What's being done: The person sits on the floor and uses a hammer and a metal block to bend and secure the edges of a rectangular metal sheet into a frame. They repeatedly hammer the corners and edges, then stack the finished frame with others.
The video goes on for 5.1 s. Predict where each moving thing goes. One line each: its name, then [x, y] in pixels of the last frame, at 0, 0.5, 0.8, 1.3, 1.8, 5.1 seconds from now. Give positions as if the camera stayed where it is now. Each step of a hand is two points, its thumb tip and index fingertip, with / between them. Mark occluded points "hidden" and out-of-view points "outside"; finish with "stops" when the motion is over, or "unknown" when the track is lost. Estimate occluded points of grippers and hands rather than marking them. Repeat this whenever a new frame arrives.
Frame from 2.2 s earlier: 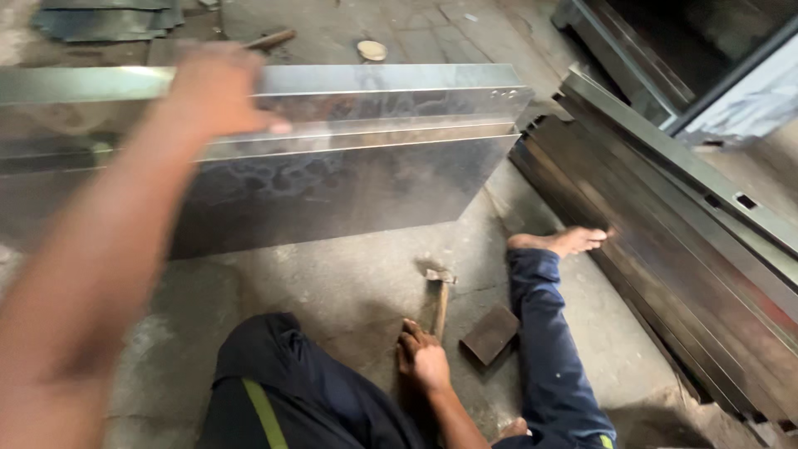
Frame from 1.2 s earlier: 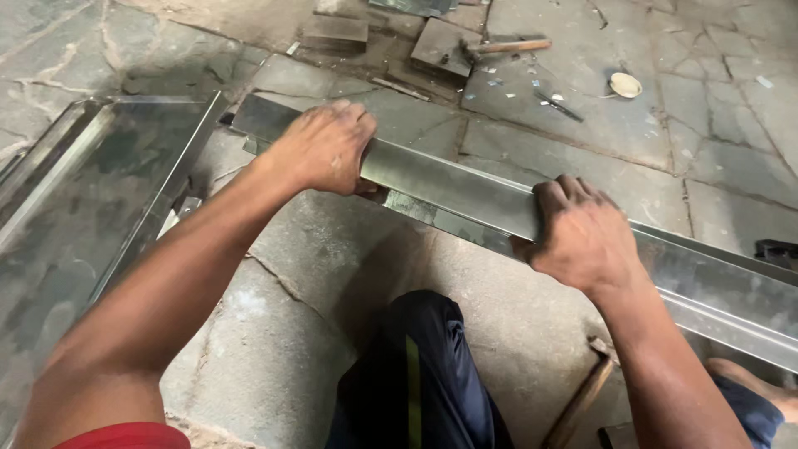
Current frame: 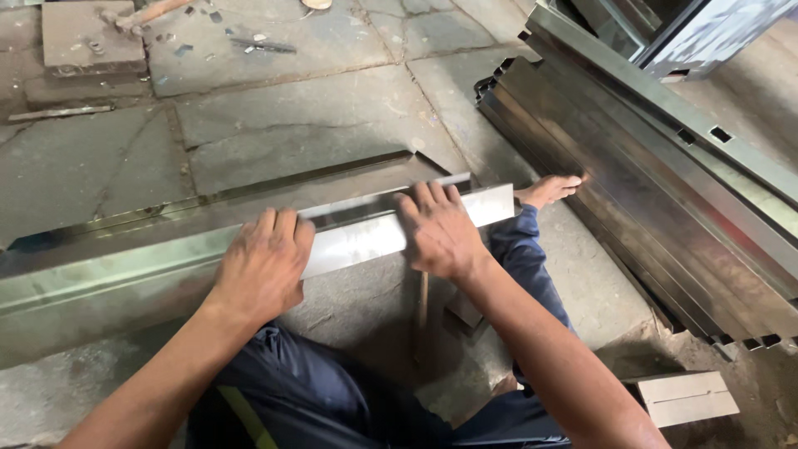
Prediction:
folded sheet metal panel: [249, 256] [261, 247] [288, 214] [308, 191] [296, 172] [753, 122]
left hand: [285, 272]/[297, 239] [326, 254]/[334, 205] [162, 231]/[114, 157] [231, 174]/[178, 83] [263, 180]/[223, 66] [681, 71]/[681, 65]
right hand: [414, 244]/[398, 198] [380, 251]/[380, 200] [426, 204]/[430, 138] [377, 169]/[377, 87] [358, 150]/[379, 65] unknown

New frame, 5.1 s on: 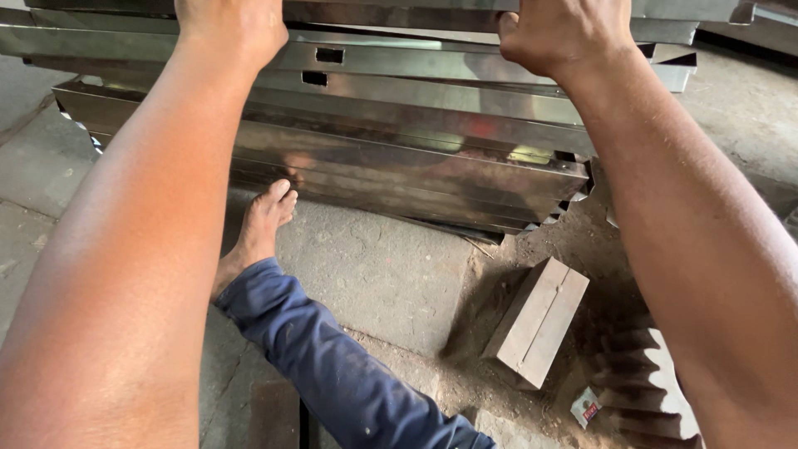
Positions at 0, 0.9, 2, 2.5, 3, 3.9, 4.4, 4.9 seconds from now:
folded sheet metal panel: [399, 15] [329, 44] hidden hidden hidden hidden hidden hidden
left hand: [262, 16]/[255, 10] [137, 349]/[107, 271] outside unknown

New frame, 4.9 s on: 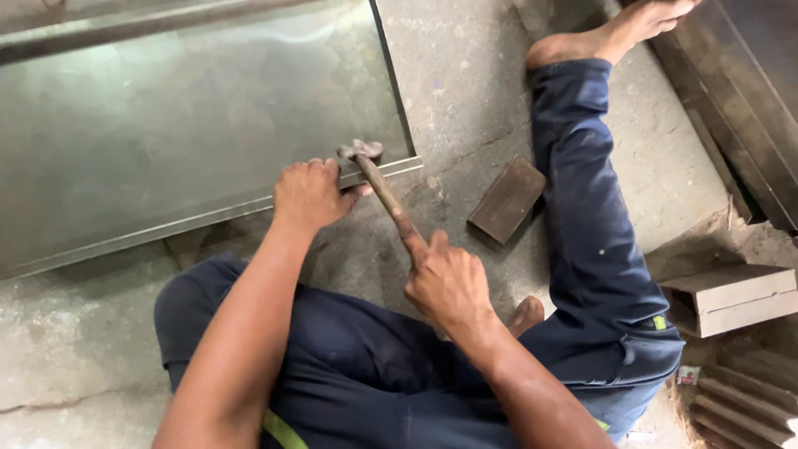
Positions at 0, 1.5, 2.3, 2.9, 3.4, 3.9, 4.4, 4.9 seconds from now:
folded sheet metal panel: [181, 125] [140, 73] [121, 54] [184, 124] [181, 129] [149, 134] [169, 221] [224, 191]
wooden-handled ball-peen hammer: [391, 206] [377, 107] [356, 22] [479, 222] [514, 235] [507, 224] [536, 243] [621, 231]
left hand: [368, 191]/[329, 179] [369, 161]/[323, 158] [350, 143]/[324, 144] [385, 182]/[350, 177] [371, 207]/[342, 199] [369, 189]/[325, 183] [387, 236]/[381, 223] [507, 217]/[484, 156]
right hand: [421, 264]/[407, 210] [413, 165]/[393, 122] [389, 90]/[368, 37] [478, 244]/[475, 219] [489, 255]/[496, 229] [482, 231]/[482, 208] [531, 238]/[515, 215] [607, 244]/[595, 207]

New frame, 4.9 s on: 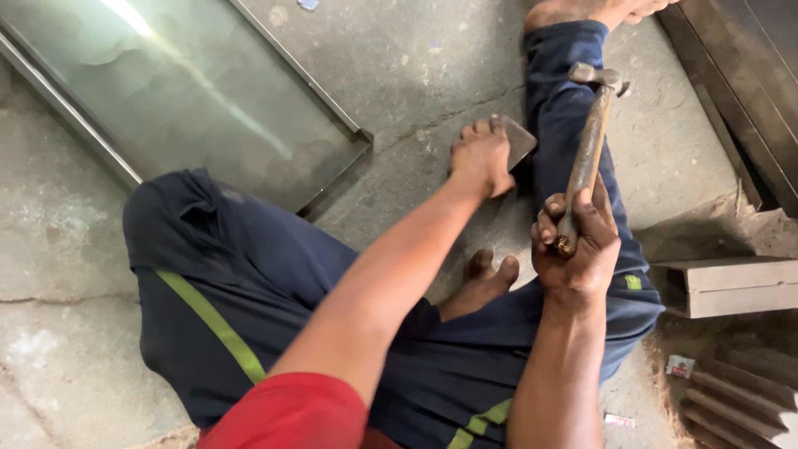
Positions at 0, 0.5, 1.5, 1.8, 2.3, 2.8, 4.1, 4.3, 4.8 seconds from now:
folded sheet metal panel: [181, 81] [181, 81] [259, 6] outside [217, 16] [75, 17] [170, 194] [170, 203] [163, 206]
wooden-handled ball-peen hammer: [587, 156] [561, 152] [543, 153] [546, 144] [530, 148] [514, 167] [382, 308] [414, 275] [423, 302]
rusty rectangular metal block: [509, 143] [322, 138] [367, 122] [367, 124] [354, 95] outside [265, 290] [276, 295] [279, 284]
left hand: [505, 177]/[488, 112] [342, 135]/[321, 124] [379, 134]/[359, 118] [385, 145]/[357, 114] [373, 122]/[341, 85] outside [276, 288]/[235, 286] [274, 297]/[244, 291] [281, 291]/[243, 282]
right hand: [588, 190]/[584, 158] [566, 183]/[556, 152] [534, 177]/[519, 156] [535, 168]/[525, 148] [516, 162]/[504, 158] [513, 185]/[502, 175] [396, 340]/[387, 296] [424, 314]/[422, 272] [419, 363]/[436, 301]

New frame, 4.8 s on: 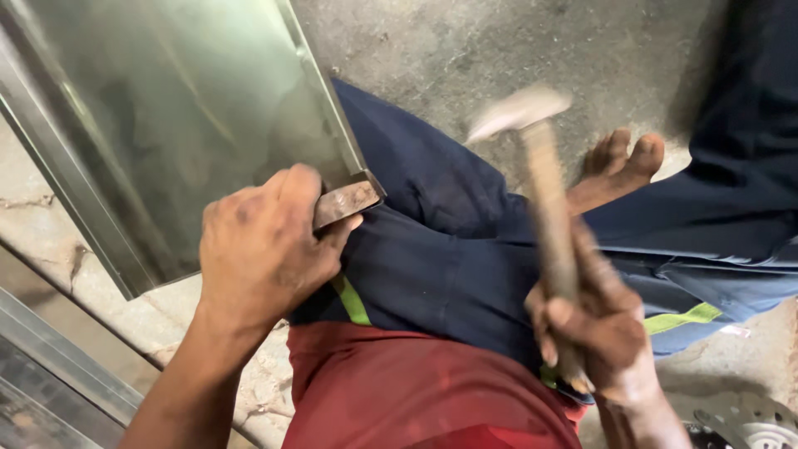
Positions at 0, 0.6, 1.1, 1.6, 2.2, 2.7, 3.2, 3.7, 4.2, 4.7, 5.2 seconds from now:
folded sheet metal panel: [168, 100] [160, 95] [167, 112] [168, 109] [175, 142] [165, 126] outside outside outside outside outside
wooden-handled ball-peen hammer: [551, 224] [473, 232] [493, 244] [477, 259] [474, 277] [457, 275] [620, 141] [646, 26] [612, 72] [608, 63] [646, 55]
rusty rectangular metal block: [344, 203] [364, 179] [364, 188] [367, 185] [364, 204] [363, 206] [508, 139] [554, 94] stops
left hand: [354, 217]/[305, 209] [368, 205]/[328, 187] [354, 227]/[319, 193] [360, 221]/[326, 191] [364, 224]/[326, 190] [367, 242]/[330, 212] [587, 114]/[516, 74] outside outside [160, 124]/[102, 86] [354, 78]/[324, 65]
right hand: [555, 309]/[565, 222] [463, 316]/[494, 240] [475, 323]/[513, 253] [462, 337]/[496, 264] [461, 341]/[492, 271] [454, 353]/[475, 284] [566, 192]/[589, 147] [572, 94]/[613, 58] [565, 129]/[616, 89] [559, 128]/[598, 84] [592, 117]/[624, 78]

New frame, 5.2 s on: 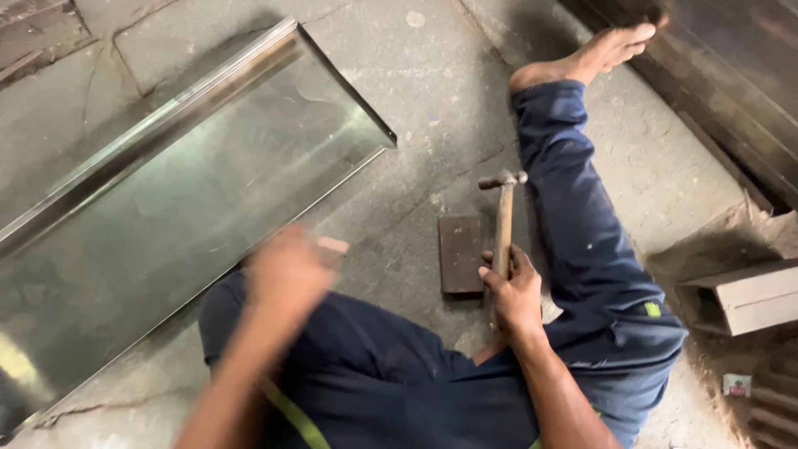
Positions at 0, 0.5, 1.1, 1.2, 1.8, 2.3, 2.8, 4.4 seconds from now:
wooden-handled ball-peen hammer: [504, 234] [502, 239] [470, 169] [445, 119] [369, 80] [371, 69] [367, 86] [377, 102]
rusty rectangular metal block: [460, 254] [441, 245] [430, 243] stops
left hand: [329, 260]/[311, 254] [441, 286]/[449, 234] [329, 121]/[304, 105] [324, 92]/[287, 70] [336, 115]/[306, 82] [334, 116]/[304, 85] [329, 110]/[301, 80] [311, 106]/[305, 93]
right hand: [483, 272]/[498, 247] [487, 268]/[493, 247] [470, 185]/[465, 189] [445, 128]/[442, 124] [374, 89]/[380, 71] [366, 88]/[374, 64] [368, 104]/[375, 78] [387, 139]/[390, 97]

